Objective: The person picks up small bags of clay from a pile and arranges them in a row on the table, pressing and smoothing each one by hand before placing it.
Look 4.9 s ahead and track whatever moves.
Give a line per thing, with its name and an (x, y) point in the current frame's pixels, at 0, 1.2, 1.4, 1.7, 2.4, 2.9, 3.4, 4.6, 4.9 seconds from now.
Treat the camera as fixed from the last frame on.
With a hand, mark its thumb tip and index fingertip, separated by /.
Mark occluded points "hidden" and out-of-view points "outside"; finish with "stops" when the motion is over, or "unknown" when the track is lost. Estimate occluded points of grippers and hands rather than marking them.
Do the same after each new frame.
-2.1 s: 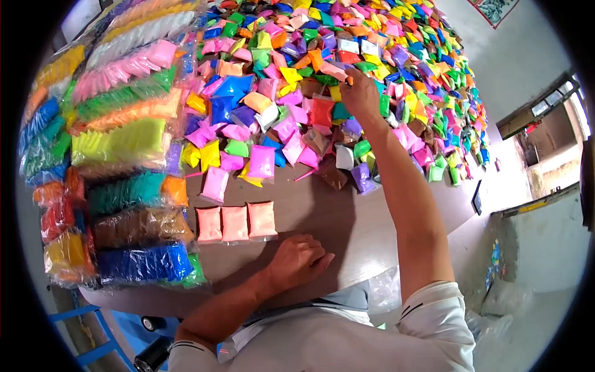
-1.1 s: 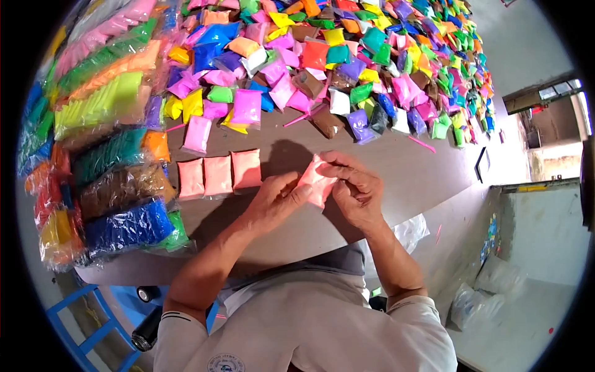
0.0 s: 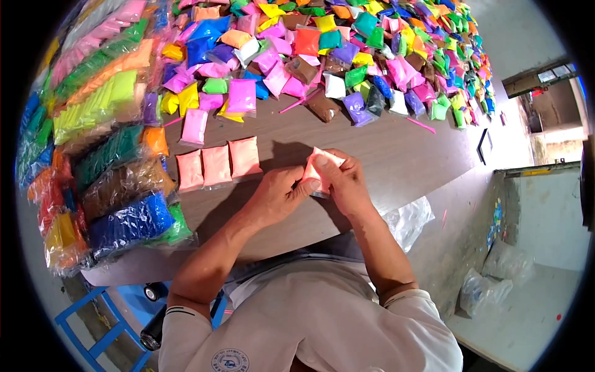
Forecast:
salmon-pink clay bag: (322, 169) (272, 153) stops
salmon-pink clay bag: hidden hidden hidden hidden (361, 79) (326, 179) (325, 173) (303, 148) (304, 148)
left hand: (319, 182)/(311, 179) (324, 203)/(315, 200) (327, 202)/(313, 200) (327, 201)/(313, 201) (326, 199)/(311, 196) (328, 196)/(315, 191) (323, 189)/(309, 187) (326, 200)/(305, 202) (326, 201)/(307, 202)
right hand: (318, 161)/(309, 159) (279, 151)/(278, 137) (320, 96)/(321, 91) (358, 38)/(360, 38) (375, 69)/(370, 72) (326, 175)/(319, 167) (331, 168)/(318, 166) (302, 152)/(313, 140) (303, 147)/(314, 136)

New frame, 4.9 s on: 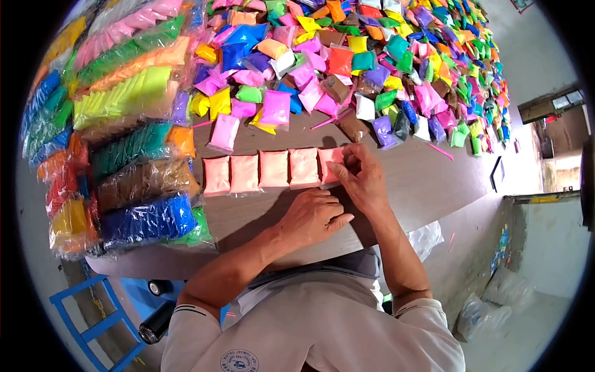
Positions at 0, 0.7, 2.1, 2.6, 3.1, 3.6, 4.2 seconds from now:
salmon-pink clay bag: hidden hidden (323, 13) (368, 164) (354, 202) (365, 167) (358, 163)
right hand: (332, 165)/(344, 155) (333, 165)/(338, 157) (332, 7)/(327, 11) (370, 157)/(364, 156) (359, 207)/(351, 205) (362, 168)/(372, 160) (357, 164)/(368, 159)

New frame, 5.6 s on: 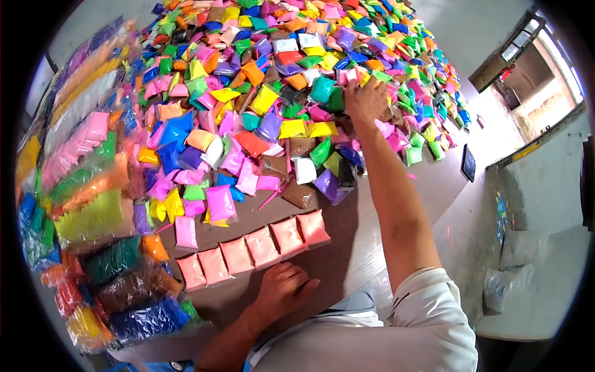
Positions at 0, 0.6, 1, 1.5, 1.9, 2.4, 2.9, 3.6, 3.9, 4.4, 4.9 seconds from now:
light orange clay bag: hidden (378, 82) (339, 222) (320, 255) (315, 254) (339, 140) (282, 106) stops
salmon-pink clay bag: hidden hidden hidden hidden hidden hidden hidden (387, 83) (351, 220) (318, 272) (315, 271)
right hand: (355, 81)/(372, 79) (378, 86)/(378, 82) (345, 235)/(334, 222) (323, 265)/(311, 263) (317, 272)/(307, 266) (356, 169)/(355, 150) (384, 93)/(384, 93) (387, 79)/(389, 77) (347, 207)/(348, 208) (312, 275)/(308, 270) (321, 263)/(307, 264)

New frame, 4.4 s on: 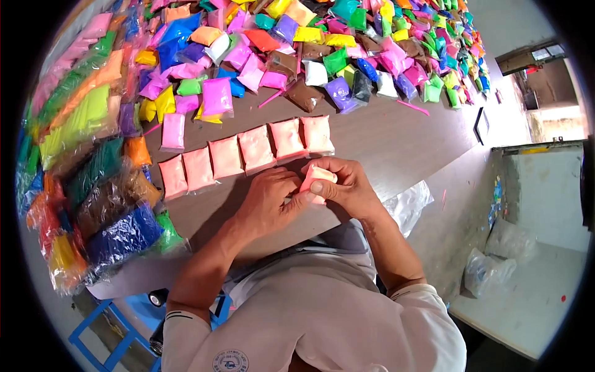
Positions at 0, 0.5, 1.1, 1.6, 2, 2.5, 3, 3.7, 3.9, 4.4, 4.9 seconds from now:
salmon-pink clay bag: (318, 182) (315, 180) (318, 179) (321, 181) (321, 184) (323, 183) (359, 155) (347, 132) stops
left hand: (314, 197)/(303, 193) (309, 186)/(294, 189) (313, 191)/(292, 191) (316, 195)/(294, 194) (318, 199)/(293, 198) (316, 196)/(296, 196) (314, 197)/(298, 197) (314, 200)/(299, 198) (313, 200)/(299, 199) (314, 202)/(297, 201) (312, 197)/(308, 185)
right hand: (311, 182)/(307, 178) (325, 167)/(306, 168) (314, 175)/(306, 181) (321, 177)/(313, 180) (324, 174)/(312, 176) (322, 181)/(315, 189) (355, 159)/(348, 154) (392, 129)/(386, 125) (392, 131)/(386, 127) (349, 150)/(356, 135) (265, 197)/(261, 163)

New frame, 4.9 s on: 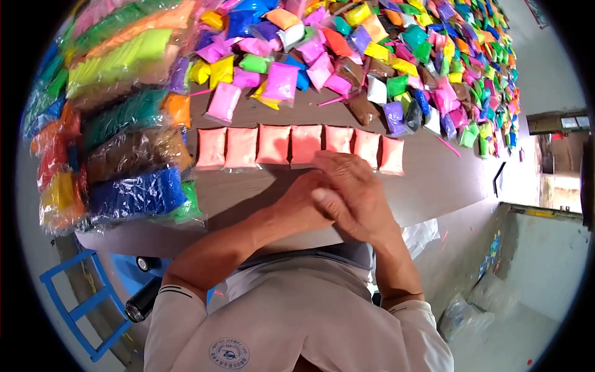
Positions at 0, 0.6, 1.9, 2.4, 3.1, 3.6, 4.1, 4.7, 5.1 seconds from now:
salmon-pink clay bag: hidden hidden hidden hidden hidden (464, 47) (444, 124) (357, 202) (356, 199)
left hand: (350, 206)/(348, 194) (346, 212)/(329, 205) (351, 210)/(338, 205) (353, 209)/(337, 206) (349, 210)/(340, 206) (348, 209)/(339, 206) (350, 207)/(337, 203) (357, 205)/(334, 200) (355, 193)/(337, 200)
right hand: (315, 196)/(320, 162) (228, 212)/(235, 167) (391, 177)/(398, 166) (461, 86)/(472, 84) (456, 53)/(454, 54) (463, 46)/(462, 47) (451, 120)/(443, 117) (358, 216)/(358, 194) (358, 209)/(349, 206)

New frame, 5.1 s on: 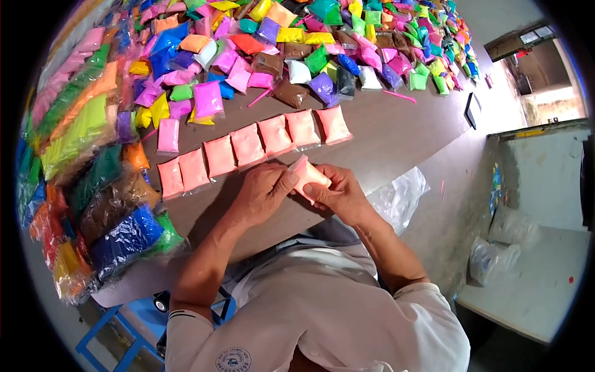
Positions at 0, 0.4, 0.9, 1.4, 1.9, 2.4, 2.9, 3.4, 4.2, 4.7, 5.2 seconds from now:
salmon-pink clay bag: (309, 179) (309, 178) (311, 189) (373, 122) (356, 120) stops
left hand: (297, 173)/(290, 186) (299, 172)/(289, 188) (308, 187)/(289, 191) (306, 188)/(293, 189) (306, 189)/(294, 189) (306, 189)/(293, 188) (308, 192)/(292, 194) (308, 181)/(296, 185) (296, 187)/(291, 190) (297, 186)/(293, 190) (300, 184)/(295, 190)
right hand: (306, 187)/(300, 187) (309, 177)/(304, 187) (308, 187)/(312, 194) (384, 130)/(386, 122) (368, 132)/(366, 120) (376, 122)/(377, 101) (449, 191)/(447, 197) (440, 106)/(446, 97) (406, 33)/(420, 31) (448, 51)/(447, 54) (444, 53)/(445, 54)

